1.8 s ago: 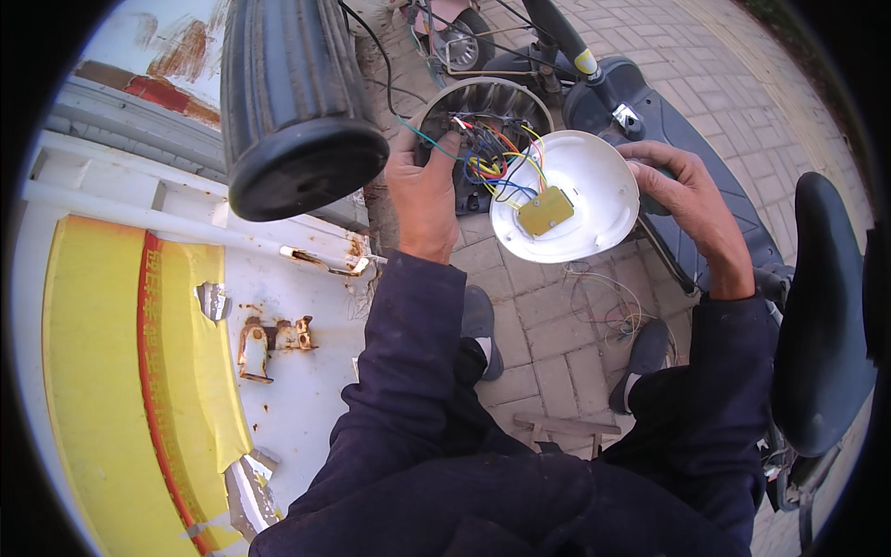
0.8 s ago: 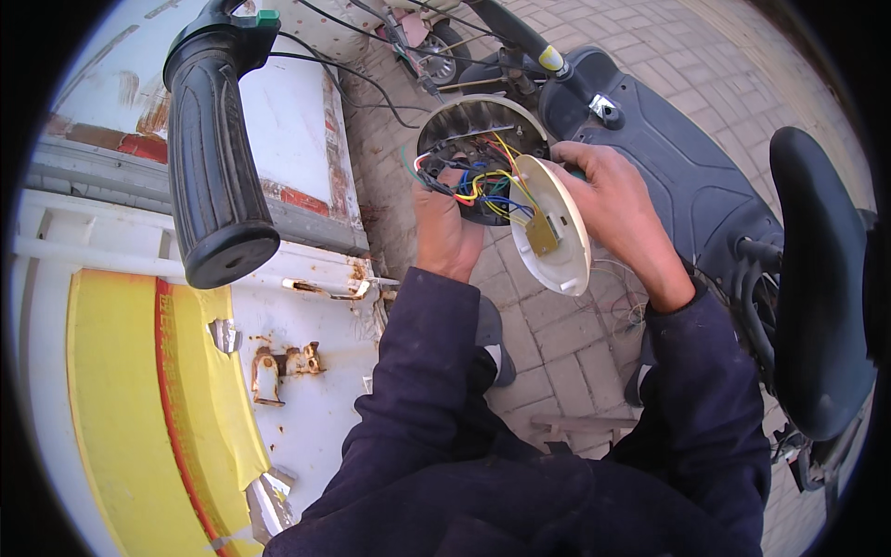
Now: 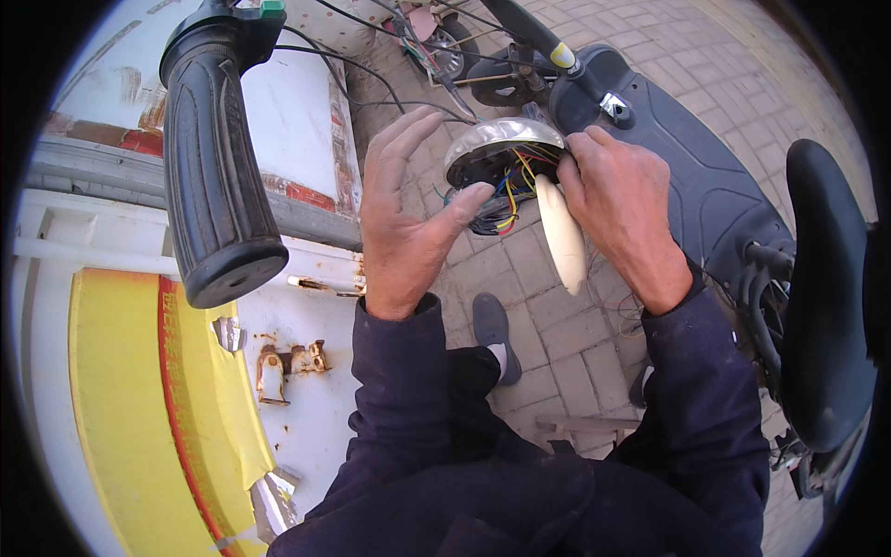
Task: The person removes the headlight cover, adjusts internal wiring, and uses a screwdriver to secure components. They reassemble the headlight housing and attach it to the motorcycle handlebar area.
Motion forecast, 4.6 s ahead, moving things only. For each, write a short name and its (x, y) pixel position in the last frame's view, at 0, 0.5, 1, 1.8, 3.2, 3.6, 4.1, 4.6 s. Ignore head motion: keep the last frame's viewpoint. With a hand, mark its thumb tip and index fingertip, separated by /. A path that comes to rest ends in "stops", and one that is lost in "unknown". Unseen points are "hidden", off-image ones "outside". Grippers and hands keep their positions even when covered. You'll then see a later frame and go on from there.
chrome and black headlight housing with wires: (504, 162) (497, 169) (480, 149) (496, 190) hidden hidden (490, 188) (494, 178)
cream oval headlight cover: (560, 234) (532, 257) (530, 237) (545, 241) hidden hidden (530, 246) (534, 243)
green-handled screwdriver: hidden hidden (659, 103) (560, 143) (555, 174) (553, 172) (553, 168) (546, 171)
left hand: (468, 182)/(428, 118) (492, 162)/(483, 129) (461, 142)/(447, 126) (465, 142)/(453, 125) unknown
right hand: (568, 155)/(578, 158) (549, 159)/(560, 145) (641, 109)/(632, 71) (534, 173)/(539, 101) (560, 209)/(520, 199) (553, 212)/(516, 194) (548, 211)/(518, 183) (536, 210)/(515, 142)

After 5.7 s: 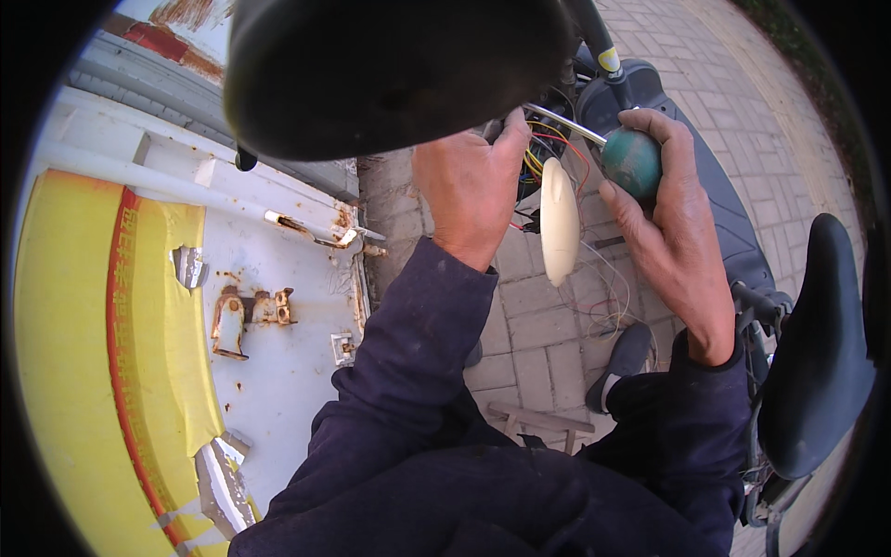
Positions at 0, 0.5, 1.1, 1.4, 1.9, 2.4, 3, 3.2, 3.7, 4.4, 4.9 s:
chrome and black headlight housing with wires: (536, 136) (523, 124) stops
green-handled screwdriver: (624, 159) (620, 158) (627, 155) (622, 155) (615, 163) (619, 162) (615, 166) (608, 179) (620, 165) (619, 170) (615, 185)
right hand: (597, 175)/(628, 117) (602, 168)/(625, 121) (596, 168)/(629, 111) (596, 168)/(625, 117) (589, 177)/(616, 132) (609, 155)/(619, 136) (611, 143)/(602, 151) (576, 185)/(606, 141) (608, 158)/(602, 139) (598, 165)/(600, 141) (631, 135)/(583, 156)

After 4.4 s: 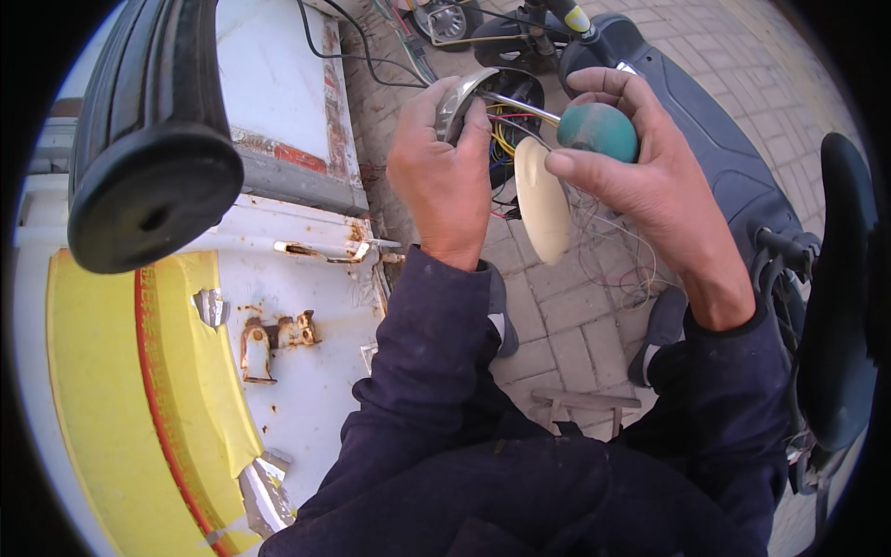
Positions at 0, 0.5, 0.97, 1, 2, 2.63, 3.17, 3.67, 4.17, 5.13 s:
green-handled screwdriver: (590, 131) (591, 149) (586, 151) (593, 143) (607, 137) (575, 153) (575, 148) (595, 144) (578, 150) (600, 140)
right hand: (563, 131)/(566, 105) (592, 90)/(553, 126) (542, 156)/(553, 117) (552, 142)/(554, 116) (615, 71)/(572, 104) (568, 162)/(557, 112) (532, 171)/(541, 112) (565, 113)/(564, 109) (550, 156)/(558, 118) (589, 86)/(563, 106)

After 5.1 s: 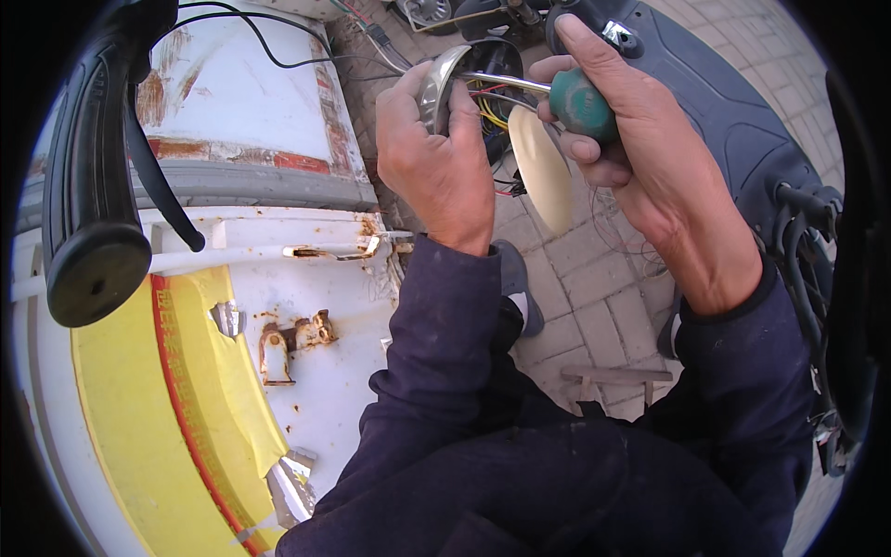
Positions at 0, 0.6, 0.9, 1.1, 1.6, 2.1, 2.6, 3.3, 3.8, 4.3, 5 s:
chrome and black headlight housing with wires: (472, 86) (472, 85) (467, 84) (475, 83) (470, 85) (460, 87) (466, 94) (472, 91) (448, 94) (458, 104) (431, 110)
cream oval headlight cover: (540, 168) (542, 168) (534, 181) (541, 180) (535, 177) (529, 174) (528, 177) (536, 177) (495, 190) (480, 210) (505, 139)
green-handled screwdriver: (576, 102) (574, 94) (553, 97) (560, 104) (565, 88) (556, 89) (568, 101) (576, 98) (656, 103) (586, 168) (571, 220)
left hand: (460, 90)/(434, 70) (459, 87)/(432, 70) (452, 87)/(427, 70) (459, 86)/(435, 68) (454, 87)/(431, 70) (449, 88)/(425, 73) (458, 90)/(433, 74) (464, 90)/(438, 73) (416, 85)/(393, 71) (423, 85)/(408, 71) (402, 71)/(405, 65)
right hand: (547, 44)/(534, 71) (528, 75)/(540, 68) (506, 118)/(515, 51) (522, 105)/(531, 56) (520, 104)/(522, 43) (518, 95)/(532, 52) (527, 87)/(538, 95) (527, 91)/(535, 88) (632, 117)/(628, 108) (553, 190)/(551, 153) (544, 209)/(540, 135)

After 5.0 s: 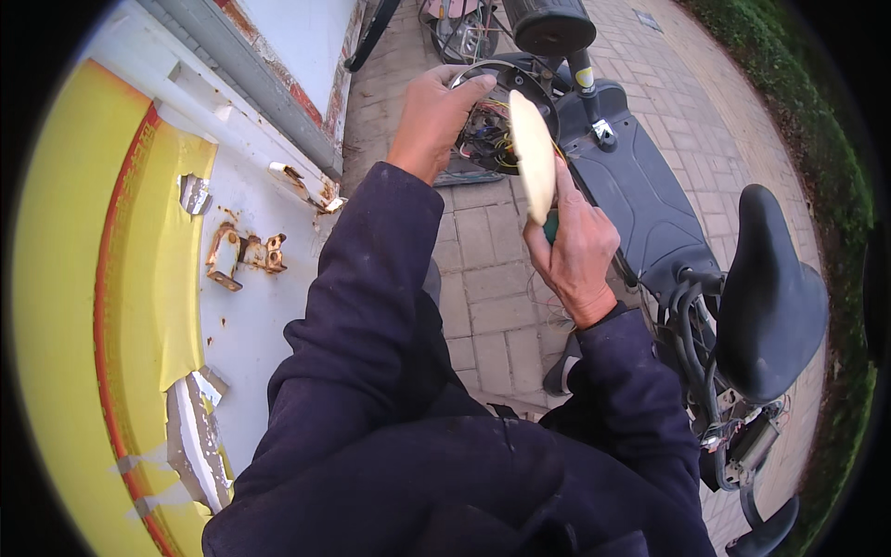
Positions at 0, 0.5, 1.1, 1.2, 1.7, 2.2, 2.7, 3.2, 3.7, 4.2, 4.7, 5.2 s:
chrome and black headlight housing with wires: (490, 114) (528, 115) (531, 101) (539, 104) (548, 106) (519, 98) (522, 89) (512, 95) (555, 102) (538, 107) (547, 108) (538, 109)
cream oval headlight cover: (532, 156) (593, 121) (624, 125) (629, 130) (619, 144) (602, 136) (611, 129) (598, 153) (585, 203) (573, 200) (569, 205) (573, 208)
green-handled screwdriver: (551, 224) (590, 221) (640, 217) (639, 218) (621, 219) (603, 220) (632, 189) (617, 224) (555, 286) (664, 221) hidden hidden
left hand: (496, 80)/(490, 77) (518, 71)/(509, 66) (540, 159)/(533, 134) (529, 144)/(527, 132) (518, 136)/(505, 128) (488, 126)/(505, 132) (491, 108)/(508, 112) (468, 112)/(491, 114) (506, 133)/(527, 130) (500, 145)/(508, 128) (497, 143)/(505, 131) (508, 135)/(518, 127)
right hand: (531, 213)/(560, 163) (627, 180)/(637, 188) (649, 174)/(637, 184) (651, 178)/(639, 186) (635, 183)/(636, 191) (610, 187)/(599, 170) (638, 149)/(610, 156) (620, 187)/(603, 184) (570, 244)/(547, 241) (637, 190)/(646, 189) (597, 113)/(607, 94) (586, 114)/(592, 94)

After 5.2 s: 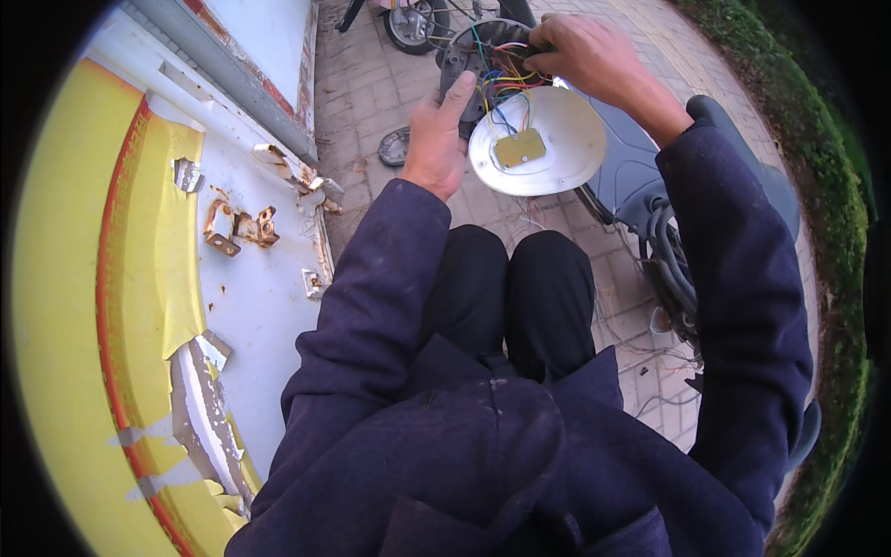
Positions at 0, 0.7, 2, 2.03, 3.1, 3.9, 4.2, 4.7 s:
left hand: (470, 82)/(478, 78) (478, 82)/(479, 80) (496, 75)/(494, 74) (496, 73)/(494, 73) (480, 77)/(482, 81) (482, 85)/(477, 82) (486, 84)/(478, 81) (504, 96)/(491, 82)
right hand: (535, 60)/(538, 44) (529, 75)/(526, 54) (550, 69)/(540, 54) (551, 70)/(541, 56) (533, 72)/(543, 66) (520, 73)/(553, 55) (510, 73)/(540, 48) (512, 69)/(546, 50)

